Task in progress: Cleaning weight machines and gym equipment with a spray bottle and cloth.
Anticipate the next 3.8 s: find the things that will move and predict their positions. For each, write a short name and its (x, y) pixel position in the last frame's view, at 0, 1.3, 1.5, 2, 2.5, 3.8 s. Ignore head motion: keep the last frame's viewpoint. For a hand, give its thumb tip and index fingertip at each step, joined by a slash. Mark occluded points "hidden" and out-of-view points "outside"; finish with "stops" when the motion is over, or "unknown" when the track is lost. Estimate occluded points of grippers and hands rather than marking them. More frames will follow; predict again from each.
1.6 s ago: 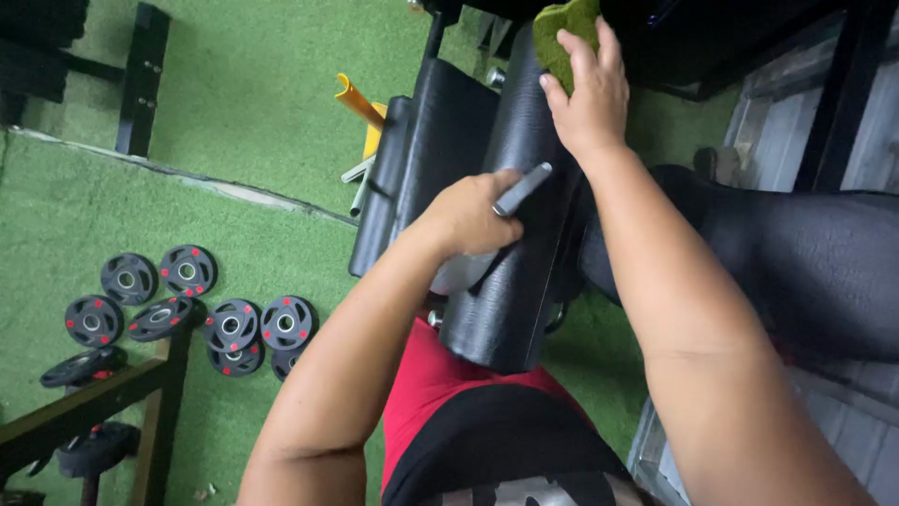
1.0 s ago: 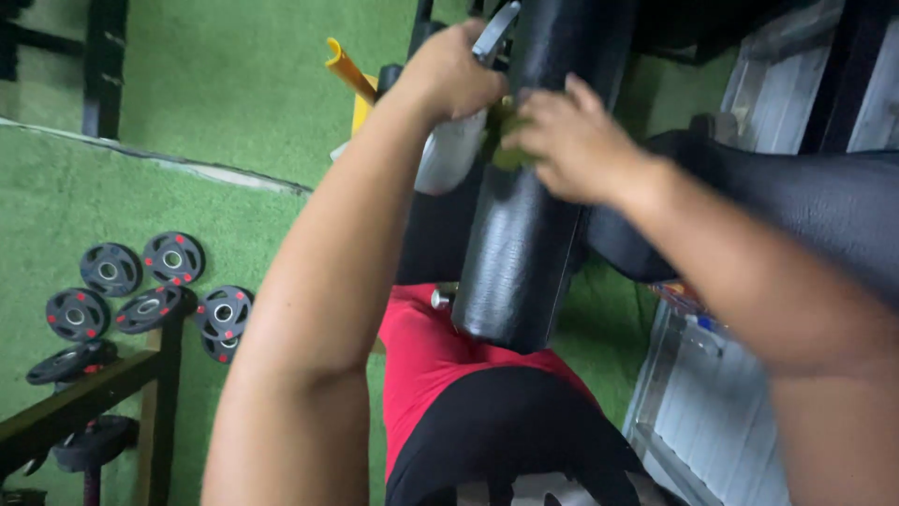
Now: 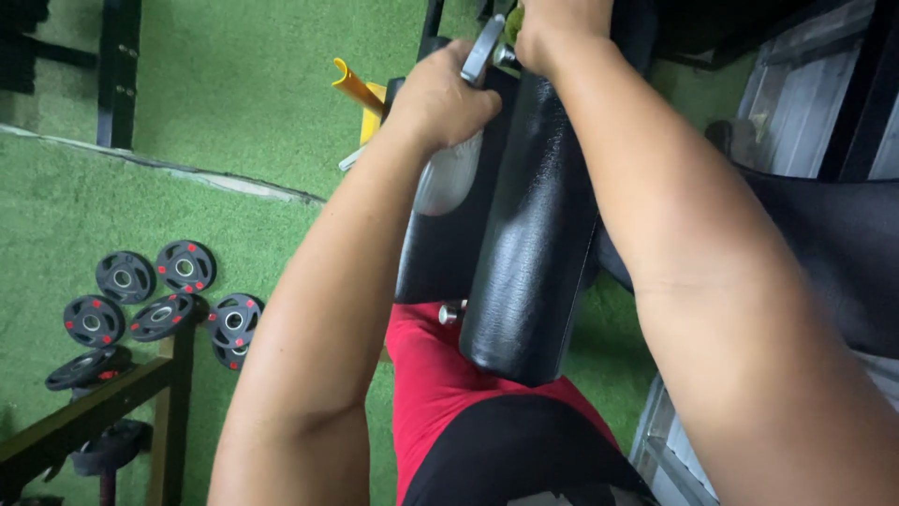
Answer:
translucent spray bottle with grey trigger: (454, 155) (451, 109) (439, 94) (432, 98) (426, 115) (452, 126)
olive green cloth: (514, 22) (480, 170) (474, 194) (531, 31) (555, 19) (527, 169)
left hand: (490, 100)/(481, 53) (502, 54)/(497, 8) (489, 39)/(480, 7) (483, 47)/(472, 16) (472, 65)/(457, 42) (495, 75)/(486, 38)

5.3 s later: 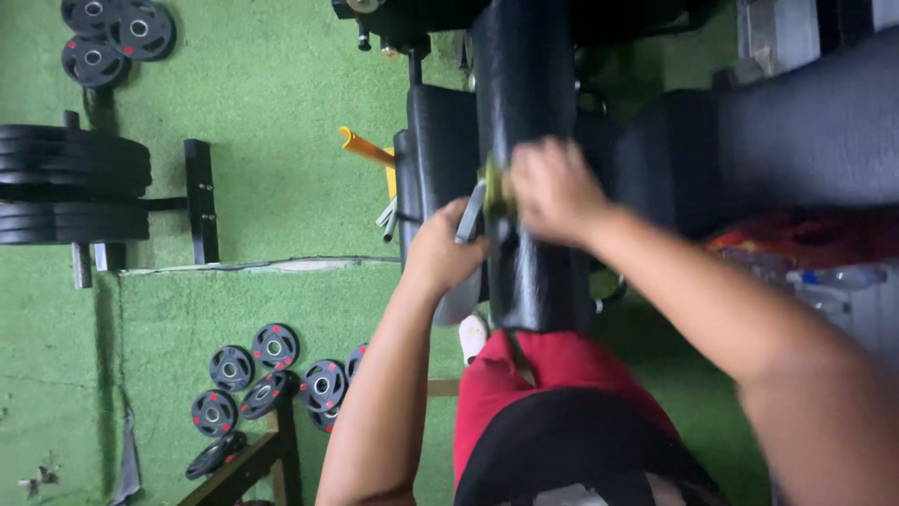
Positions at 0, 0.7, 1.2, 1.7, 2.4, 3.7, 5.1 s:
translucent spray bottle with grey trigger: (461, 278) (448, 338) (462, 355) (494, 339) (482, 344) (496, 334) (443, 341)
olive green cloth: (496, 191) (523, 346) (553, 227) (549, 183) (576, 267) (572, 289) (513, 312)
left hand: (487, 243)/(479, 206) (481, 307)/(483, 266) (495, 328)/(500, 287) (518, 308)/(516, 272) (509, 309)/(506, 272) (526, 312)/(526, 266) (470, 311)/(468, 273)
right hand: (523, 208)/(519, 197) (541, 363)/(537, 349) (574, 246)/(581, 223) (557, 203)/(577, 178) (574, 279)/(594, 253) (571, 302)/(590, 279) (527, 329)/(522, 300)

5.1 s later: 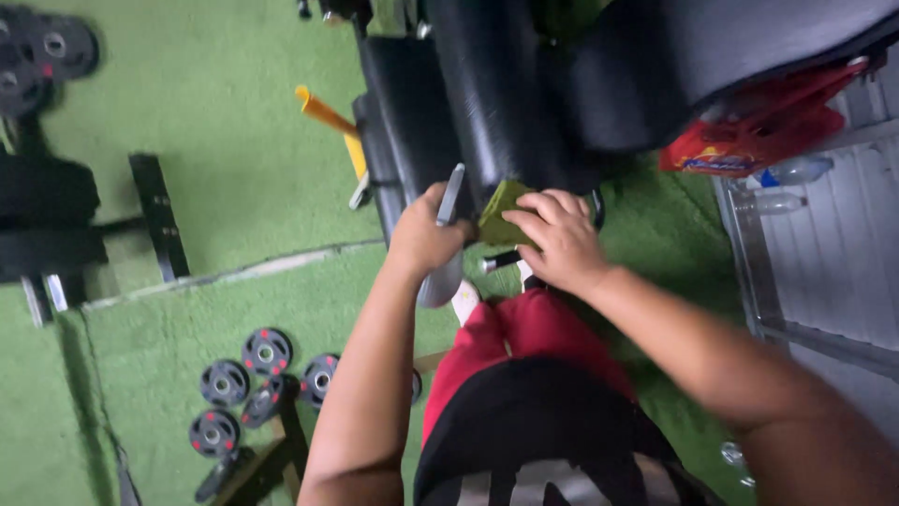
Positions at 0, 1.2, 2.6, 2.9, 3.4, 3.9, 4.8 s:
translucent spray bottle with grey trigger: (442, 260) (473, 286) (804, 84) (811, 75) (747, 75) (685, 86) (700, 117)
olive green cloth: (506, 214) (592, 220) outside outside outside (637, 8) outside
left hand: (464, 223)/(454, 189) (510, 255)/(515, 211) (863, 38)/outside (887, 15)/outside (796, 19)/outside (711, 36)/(680, 14) (742, 66)/(720, 36)
right hand: (522, 229)/(513, 199) (581, 262)/(576, 248) outside outside outside (660, 12)/(645, 3) outside

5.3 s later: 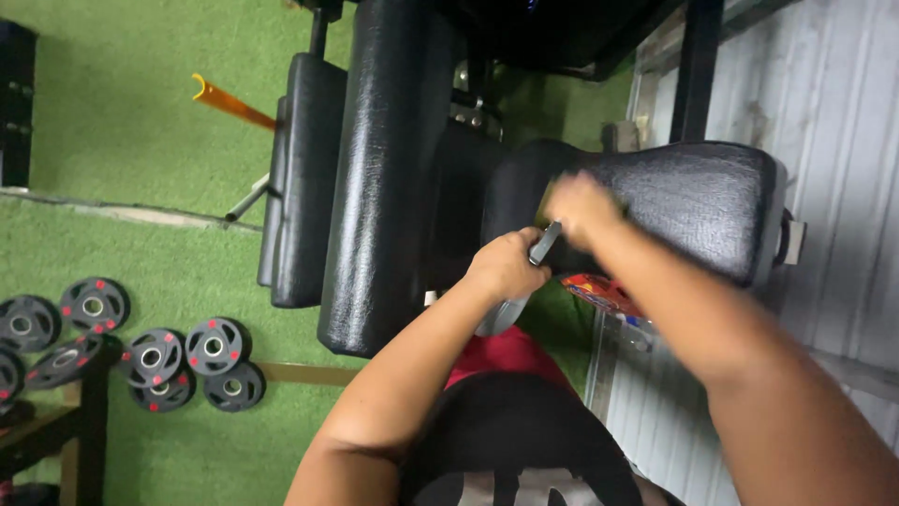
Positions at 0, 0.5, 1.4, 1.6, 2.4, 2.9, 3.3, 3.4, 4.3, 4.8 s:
translucent spray bottle with grey trigger: (508, 304) (502, 318) (594, 363) (596, 386) (537, 378) (487, 360) (493, 328) (491, 315) (504, 300) (500, 282)
olive green cloth: (553, 201) (556, 261) (789, 211) (719, 245) (552, 258) (473, 223) (491, 235) (484, 223) (524, 185) (490, 202)
left hand: (547, 275)/(539, 238) (543, 288)/(537, 258) (631, 337)/(619, 302) (627, 358)/(613, 325) (541, 346)/(525, 320) (495, 324)/(480, 299) (499, 292)/(487, 269) (495, 279)/(484, 259) (515, 263)/(496, 238) (508, 246)/(494, 226)
right hand: (561, 222)/(559, 215) (528, 260)/(526, 254) (811, 247)/(808, 205) (737, 277)/(731, 248) (533, 294)/(520, 282) (499, 233)/(491, 227) (488, 264)/(479, 258) (490, 235)/(484, 226) (542, 192)/(542, 188) (492, 220)/(487, 214)

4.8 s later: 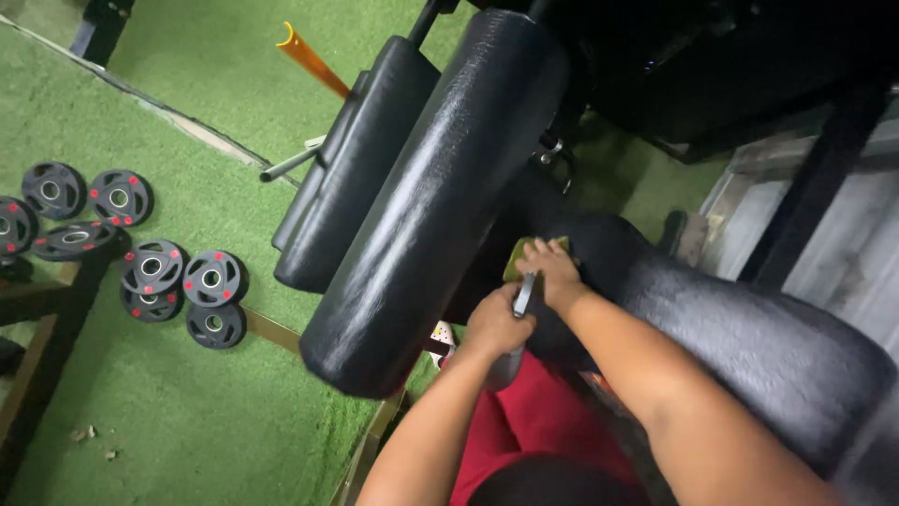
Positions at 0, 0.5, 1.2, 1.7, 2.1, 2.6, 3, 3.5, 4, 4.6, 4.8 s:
translucent spray bottle with grey trigger: (510, 351) (523, 331) (520, 421) (526, 468) (463, 453) (420, 392) (448, 353) (448, 353) (437, 369) (422, 384) (424, 387)
olive green cloth: (531, 254) (554, 210) (753, 246) (851, 445) (525, 405) (458, 273) (521, 180) (548, 221) (543, 198) (538, 171) (526, 205)
left hand: (533, 318)/(526, 289) (545, 304)/(536, 274) (562, 397)/(563, 355) (572, 456)/(578, 410) (501, 415)/(488, 380) (436, 367)/(424, 330) (457, 329)/(443, 299) (453, 304)/(444, 297) (379, 303)/(375, 299) (397, 349)/(393, 347) (418, 355)/(413, 356)
right hand: (525, 274)/(522, 265) (563, 212)/(575, 211) (770, 273)/(780, 261) (809, 474)/(845, 474) (545, 408)/(542, 370) (439, 313)/(442, 286) (497, 210)/(515, 185) (522, 223)/(549, 235) (502, 231)/(520, 221) (496, 204)/(520, 196) (493, 199)/(491, 186)

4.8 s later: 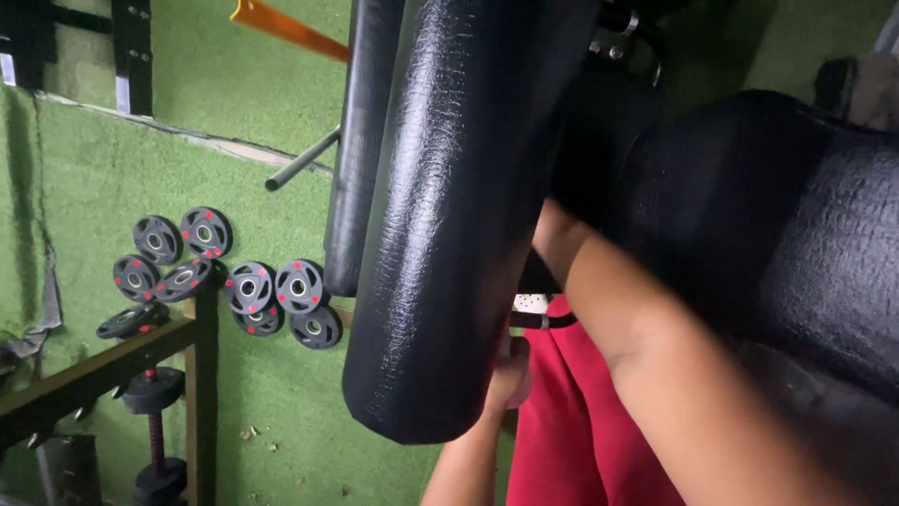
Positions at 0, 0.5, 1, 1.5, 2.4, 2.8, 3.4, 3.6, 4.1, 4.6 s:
translucent spray bottle with grey trigger: (517, 379) (504, 415) (505, 420) (530, 420) (495, 475) (441, 479) (421, 460) (425, 462) (461, 462) (438, 463)
olive green cloth: (598, 127) (584, 232) hidden hidden (472, 351) (405, 302) (443, 310) (453, 303) (575, 316) (409, 315)
left hand: (501, 345)/(497, 345) (506, 371)/(501, 371) (507, 383)/(496, 370) (533, 394)/(507, 356) (496, 448)/(459, 419) (444, 455)/(419, 425) (429, 444)/(408, 405) (433, 443)/(409, 406) (467, 448)/(446, 411) (442, 444)/(423, 414)
right hand: (552, 134)/(546, 117) (559, 270)/(591, 240) (502, 298)/(494, 277) (501, 311)/(487, 283) (499, 362)/(477, 334) (415, 328)/(401, 298) (455, 331)/(448, 302) (482, 330)/(470, 304) (545, 321)/(546, 314) (420, 306)/(410, 307)

